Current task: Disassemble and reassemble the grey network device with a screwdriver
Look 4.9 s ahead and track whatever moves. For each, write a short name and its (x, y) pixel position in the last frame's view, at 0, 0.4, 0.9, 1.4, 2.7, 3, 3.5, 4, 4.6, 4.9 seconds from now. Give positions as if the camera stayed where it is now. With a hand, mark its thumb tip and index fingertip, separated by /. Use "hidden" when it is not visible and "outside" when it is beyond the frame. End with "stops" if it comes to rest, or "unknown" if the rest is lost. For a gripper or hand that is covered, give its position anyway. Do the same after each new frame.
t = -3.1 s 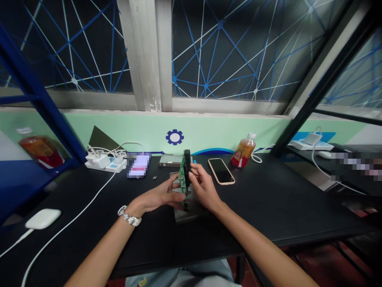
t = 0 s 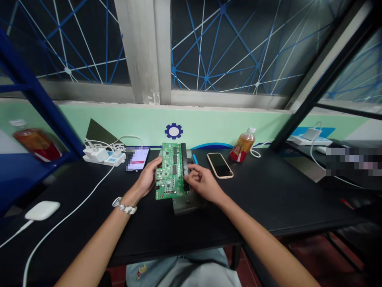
green circuit board: (173, 171) (180, 176) (185, 173) (188, 182) (180, 164) (178, 175) (183, 177) (187, 174) (185, 177) (187, 179)
right hand: (185, 177)/(186, 170) (184, 181)/(181, 180) (187, 173)/(183, 165) (192, 168)/(183, 159) (191, 174)/(191, 176) (183, 183)/(191, 187) (183, 177)/(188, 181) (181, 181)/(192, 176) (184, 180)/(181, 175) (181, 183)/(180, 176)

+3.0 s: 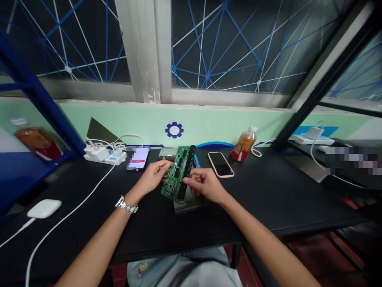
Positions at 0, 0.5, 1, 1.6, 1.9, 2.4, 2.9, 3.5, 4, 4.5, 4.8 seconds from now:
green circuit board: (178, 174) (183, 175) (188, 173) (185, 176) (187, 178) (193, 167) (190, 174) (184, 171) (181, 167) (183, 163) (181, 176)
left hand: (172, 164)/(174, 168) (180, 166)/(192, 176) (181, 165)/(187, 169) (181, 173)/(181, 164) (187, 176)/(182, 165) (188, 185)/(188, 170) (178, 182)/(172, 149) (172, 174)/(164, 145) (170, 168)/(167, 161) (173, 169)/(169, 169) (172, 165)/(170, 171)
right hand: (183, 181)/(191, 186) (183, 175)/(189, 180) (181, 180)/(192, 175) (184, 178)/(182, 174) (181, 182)/(180, 175) (194, 167)/(194, 161) (192, 171)/(190, 155) (192, 170)/(192, 160) (189, 172)/(193, 169) (193, 167)/(196, 163) (194, 173)/(190, 164)

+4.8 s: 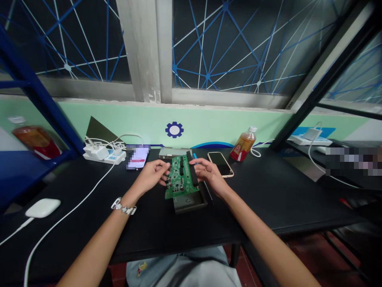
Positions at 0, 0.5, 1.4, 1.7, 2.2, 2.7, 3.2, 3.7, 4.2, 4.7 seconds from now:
green circuit board: (181, 176) (182, 173) (182, 168) (182, 171) (190, 179) (187, 179) (186, 176) (187, 173) (185, 177) (185, 177)
left hand: (173, 165)/(170, 171) (183, 172)/(185, 165) (173, 167)/(176, 158) (170, 166)/(176, 157) (185, 180)/(189, 167) (183, 173)/(183, 165) (185, 174)/(187, 166) (175, 169)/(178, 160) (181, 174)/(185, 165) (178, 172)/(176, 175)
right hand: (195, 173)/(191, 164) (186, 184)/(177, 168) (191, 175)/(189, 165) (191, 176)/(190, 169) (187, 184)/(189, 174) (187, 184)/(190, 174) (195, 163)/(183, 171) (199, 162)/(194, 168) (189, 171)/(185, 171) (192, 168)/(190, 170)

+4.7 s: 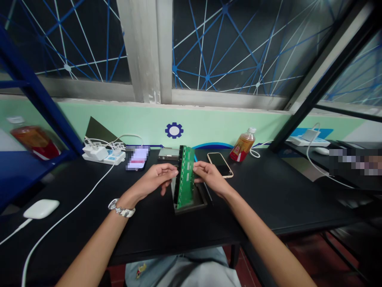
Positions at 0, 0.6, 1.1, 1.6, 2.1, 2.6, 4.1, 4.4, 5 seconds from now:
green circuit board: (184, 177) (183, 171) (180, 171) (179, 183) (176, 171) (183, 175) (181, 185) (183, 188) (184, 189)
left hand: (178, 172)/(176, 175) (170, 166)/(171, 172) (171, 169)/(173, 166) (176, 181)/(177, 167) (174, 166)/(169, 165) (181, 169)/(178, 164) (174, 185)/(176, 185) (176, 191)/(176, 188) (178, 193)/(179, 186)
right hand: (192, 168)/(190, 170) (198, 167)/(194, 176) (197, 172)/(190, 182) (185, 194)/(179, 185) (184, 176)/(190, 178) (181, 181)/(185, 175) (191, 182)/(188, 177) (191, 184)/(189, 179) (192, 184)/(191, 180)

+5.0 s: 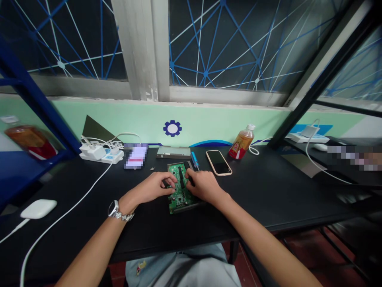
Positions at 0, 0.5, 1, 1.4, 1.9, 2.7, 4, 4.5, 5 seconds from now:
blue-handled screwdriver: (197, 166) (197, 166) (197, 166) (197, 166) (197, 169) (206, 151) (204, 158) (199, 157) (173, 125)
left hand: (176, 191)/(177, 185) (177, 191)/(176, 185) (179, 186)/(179, 183) (154, 169)/(156, 167) (154, 167)/(155, 169) (172, 174)/(175, 174) (173, 178)/(180, 174) (174, 178)/(181, 174) (177, 159)/(178, 159)
right hand: (190, 182)/(189, 177) (190, 183)/(188, 177) (192, 182)/(193, 170) (195, 184)/(193, 169) (199, 171)/(204, 171) (200, 159)/(202, 159) (193, 165)/(193, 166) (189, 164)/(189, 165) (172, 138)/(174, 141)

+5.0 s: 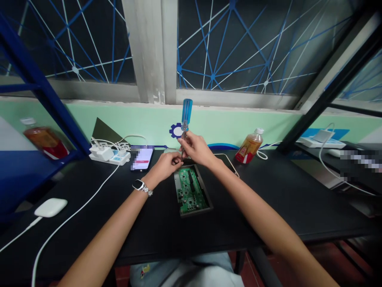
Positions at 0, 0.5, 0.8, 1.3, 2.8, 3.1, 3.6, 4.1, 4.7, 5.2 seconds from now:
blue-handled screwdriver: (184, 132) (181, 142) stops
right hand: (179, 141)/(181, 144) (177, 150)/(180, 153) (176, 151)/(180, 155) (175, 152)/(181, 156) (178, 154)/(174, 150) (178, 154)/(177, 154) (175, 153)/(181, 154) (178, 154)/(177, 154) (177, 152)/(180, 152) (177, 151)/(178, 151)

